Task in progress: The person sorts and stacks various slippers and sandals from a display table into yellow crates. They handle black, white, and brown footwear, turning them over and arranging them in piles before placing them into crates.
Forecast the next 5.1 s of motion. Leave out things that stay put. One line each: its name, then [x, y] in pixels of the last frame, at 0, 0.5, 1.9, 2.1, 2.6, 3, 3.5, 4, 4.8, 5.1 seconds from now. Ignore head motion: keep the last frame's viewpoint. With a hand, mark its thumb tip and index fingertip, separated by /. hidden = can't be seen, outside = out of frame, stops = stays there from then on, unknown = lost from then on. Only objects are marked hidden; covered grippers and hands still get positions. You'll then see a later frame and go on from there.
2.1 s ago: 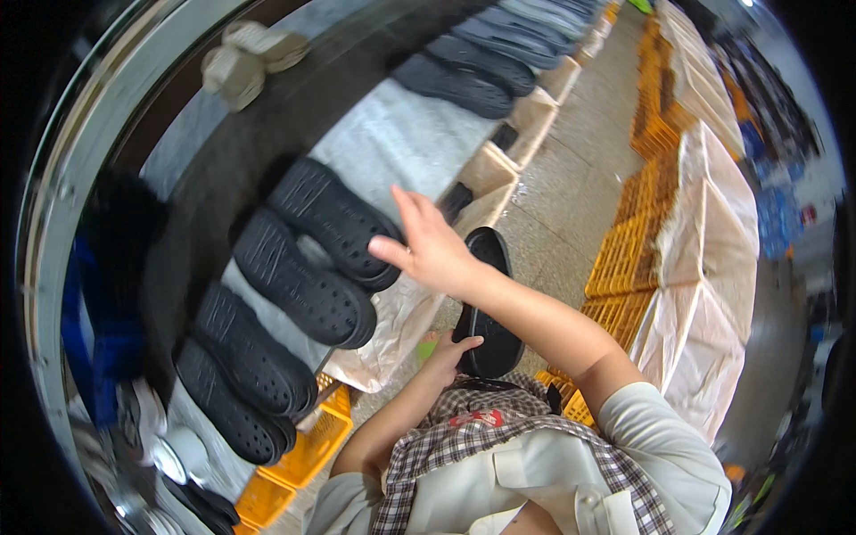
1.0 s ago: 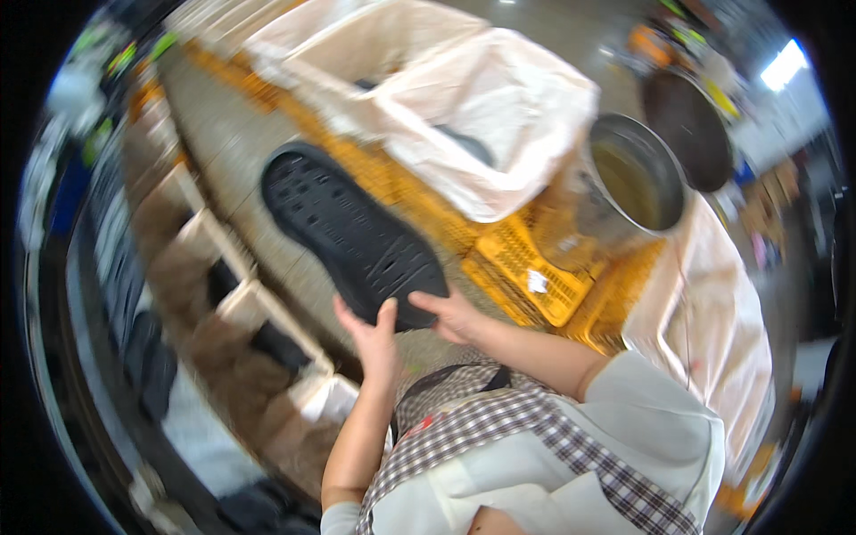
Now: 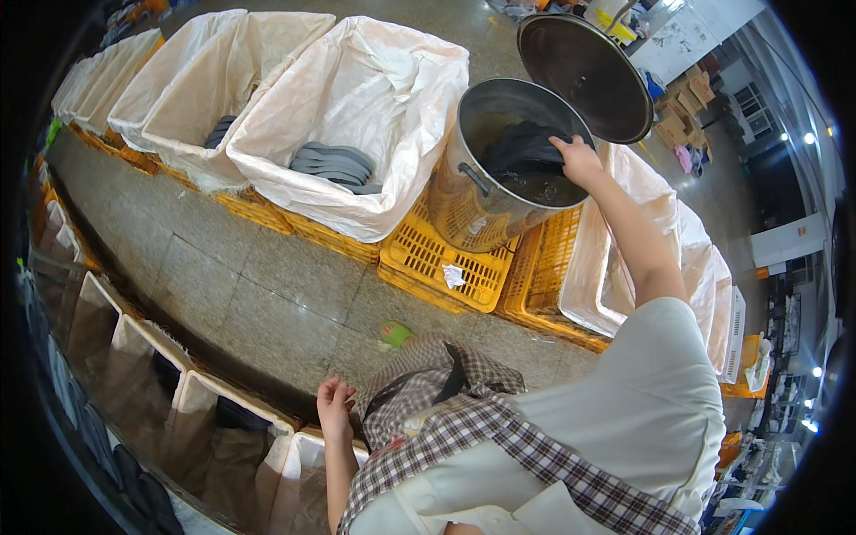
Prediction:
stack of black shoe soles: [524, 151] [524, 143] [519, 63] [464, 52] [235, 434] [329, 478] [358, 464] [365, 464] [343, 456] [343, 456]
stack of black shoe soles: [241, 415] [241, 415] [241, 415] [241, 415] [241, 415] [241, 415] hidden hidden [224, 395] [222, 398]
left hand: [341, 384]/[339, 380] [359, 378]/[354, 372] [327, 396]/[320, 393] [321, 407]/[310, 405] [287, 419]/[242, 433] [351, 468]/[316, 467] [355, 445]/[338, 447] [348, 434]/[343, 443] [253, 402]/[236, 419] [247, 406]/[231, 419]
right hand: [570, 161]/[551, 139] [548, 147]/[526, 132] [604, 88]/[607, 63] [553, 62]/[547, 31] [254, 366]/[226, 390] [338, 462]/[334, 470] [348, 463]/[341, 466] [381, 417]/[373, 422] [266, 401]/[244, 386] [262, 398]/[241, 383]

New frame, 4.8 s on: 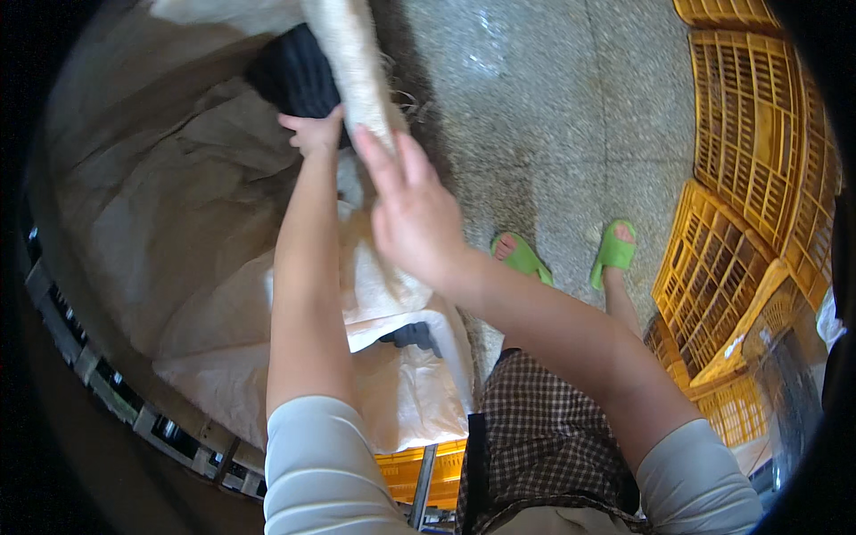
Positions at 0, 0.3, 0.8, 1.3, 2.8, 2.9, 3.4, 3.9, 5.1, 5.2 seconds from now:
stack of black shoe soles: [297, 74] [285, 72] [203, 268] [339, 337] [401, 333] stops
stack of cream shoe soles: [94, 454] [94, 454] [94, 454] [94, 454] [94, 454] [94, 454] [90, 364] [75, 405] hidden hidden
left hand: [345, 118]/[286, 120] [328, 107]/[278, 107] [242, 336]/[215, 318] [348, 372]/[312, 367] unknown
right hand: [385, 204]/[366, 129] [384, 200]/[366, 123] [402, 195]/[412, 116] [646, 297]/[648, 272] [685, 359]/[688, 344] [709, 348]/[713, 334] [704, 387]/[708, 369] [471, 481]/[490, 428] unknown

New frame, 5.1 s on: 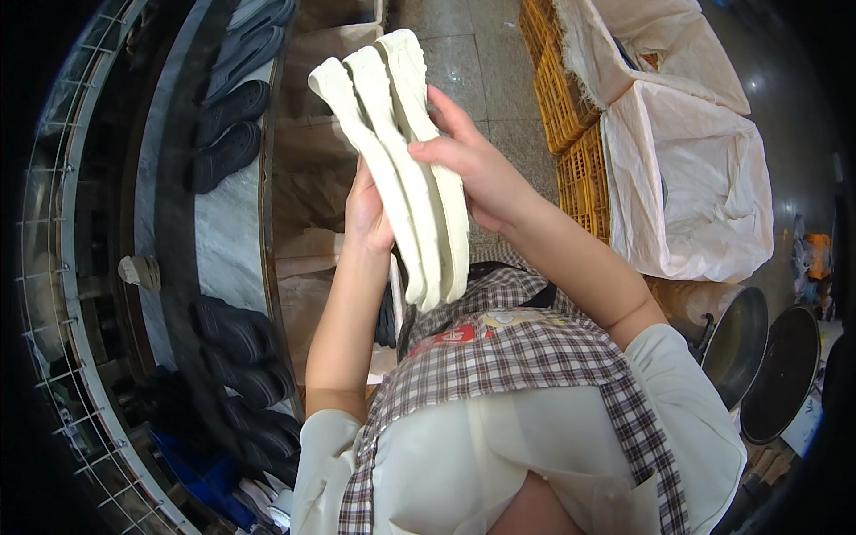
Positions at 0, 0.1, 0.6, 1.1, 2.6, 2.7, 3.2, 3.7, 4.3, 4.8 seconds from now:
stack of cream shoe soles: [401, 167] [404, 169] [396, 170] [376, 163] [354, 143] [331, 127] [365, 171] [364, 171] [347, 176] [350, 175]
left hand: [364, 153]/[405, 135] [365, 154]/[407, 136] [360, 160]/[390, 139] [356, 160]/[346, 126] [353, 157]/[365, 125] [348, 158]/[355, 131] [318, 163]/[352, 135] [322, 162]/[368, 143] [341, 170]/[377, 154] [324, 182]/[347, 153]
right hand: [414, 146]/[422, 95] [414, 144]/[423, 98] [407, 139]/[409, 103] [406, 177]/[390, 125] [406, 207]/[407, 115] [417, 192]/[404, 110] [430, 154]/[402, 143] [419, 157]/[389, 150] [400, 197]/[380, 156] [420, 175]/[384, 144]

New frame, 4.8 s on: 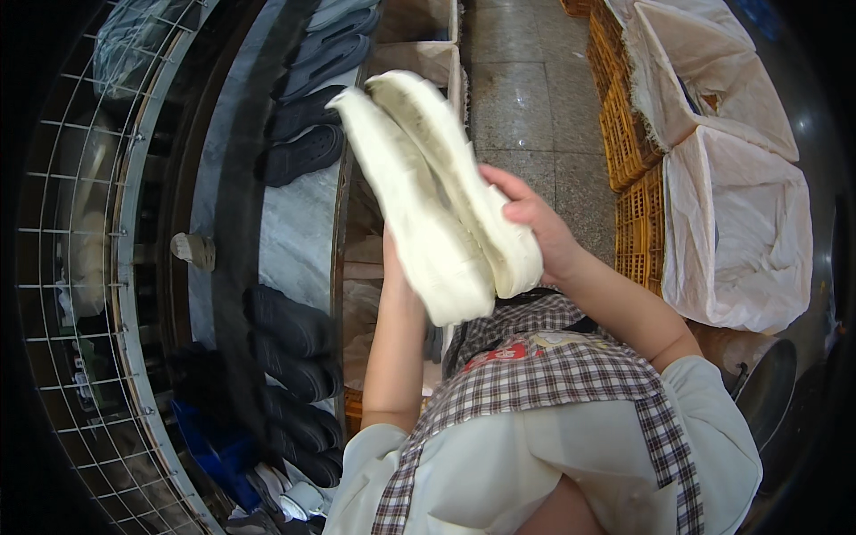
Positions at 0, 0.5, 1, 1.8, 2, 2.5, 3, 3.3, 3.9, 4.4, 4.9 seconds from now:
stack of cream shoe soles: [439, 198] [386, 216] [355, 249] [293, 212] stops
stack of cream shoe soles: [193, 250] [193, 250] [193, 250] [193, 250] [194, 242] [199, 219] [207, 190] [407, 146] [484, 182] [481, 193] [453, 162]
left hand: [408, 199]/[431, 174] [314, 232]/[365, 186] [329, 235]/[358, 219] [235, 254]/[242, 261] [209, 263]/[220, 266] [212, 269]/[214, 263] [219, 247]/[219, 224] [385, 257]/[392, 205] [467, 175]/[488, 166] [463, 181]/[473, 170] [454, 183]/[437, 148]
right hand: [504, 207]/[468, 172] [511, 180]/[452, 183] [414, 213]/[391, 214] [423, 225]/[417, 225] [432, 221]/[429, 224] [446, 228]/[445, 232] [418, 187]/[417, 171] [452, 123]/[411, 128] [510, 170]/[501, 134] [502, 157]/[486, 142] [493, 212]/[490, 148]

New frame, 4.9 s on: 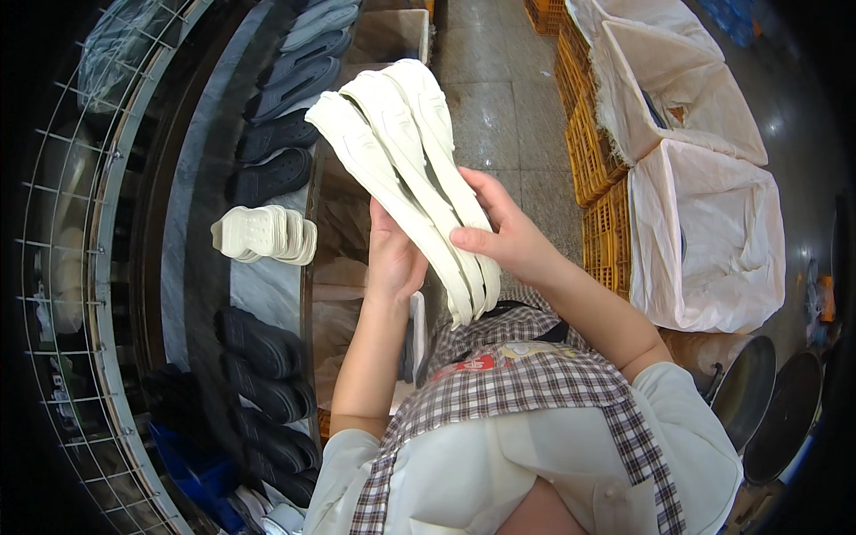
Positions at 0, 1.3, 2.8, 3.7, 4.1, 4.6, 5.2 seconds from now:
stack of cream shoe soles: [415, 187] [419, 234] [408, 223] [369, 232] [354, 295] [270, 284] [259, 271]
left hand: [416, 206]/[401, 172] [395, 214]/[416, 190] [380, 230]/[406, 211] [311, 245]/[357, 206] [326, 295]/[353, 273] [250, 289]/[261, 280] [234, 266]/[234, 270]
right hand: [452, 235]/[451, 172] [468, 213]/[442, 168] [486, 222]/[439, 203] [494, 210]/[438, 210] [393, 274]/[364, 277] [420, 298]/[412, 299] [484, 289]/[478, 292]

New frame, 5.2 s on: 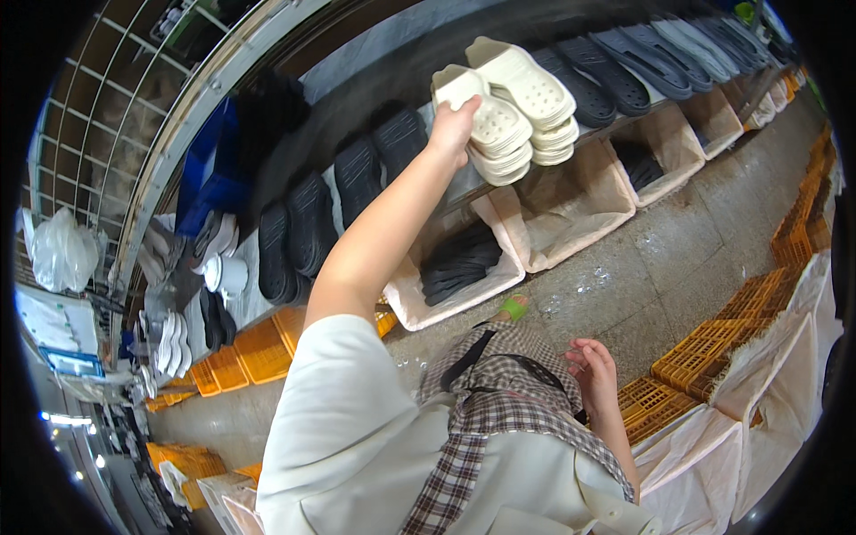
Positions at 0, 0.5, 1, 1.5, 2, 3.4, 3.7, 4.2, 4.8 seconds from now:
stack of black shoe soles: [274, 96] [274, 96] [291, 105] [291, 88] [265, 184] [436, 474] [435, 473] [444, 468] [444, 465]
left hand: [472, 95]/[461, 96] [264, 144]/[264, 147] [280, 114]/[293, 118] [292, 105]/[300, 106] [240, 241]/[259, 237] [443, 447]/[470, 452] [455, 457]/[478, 463] [466, 454]/[482, 461] [453, 455]/[472, 461]
right hand: [587, 347]/[580, 342] [549, 368]/[547, 367] [435, 383]/[434, 381] [438, 406]/[438, 404] [397, 360]/[415, 336] outside/[470, 521] [392, 531]/[476, 521] [394, 526]/[466, 507] [418, 513]/[471, 494]

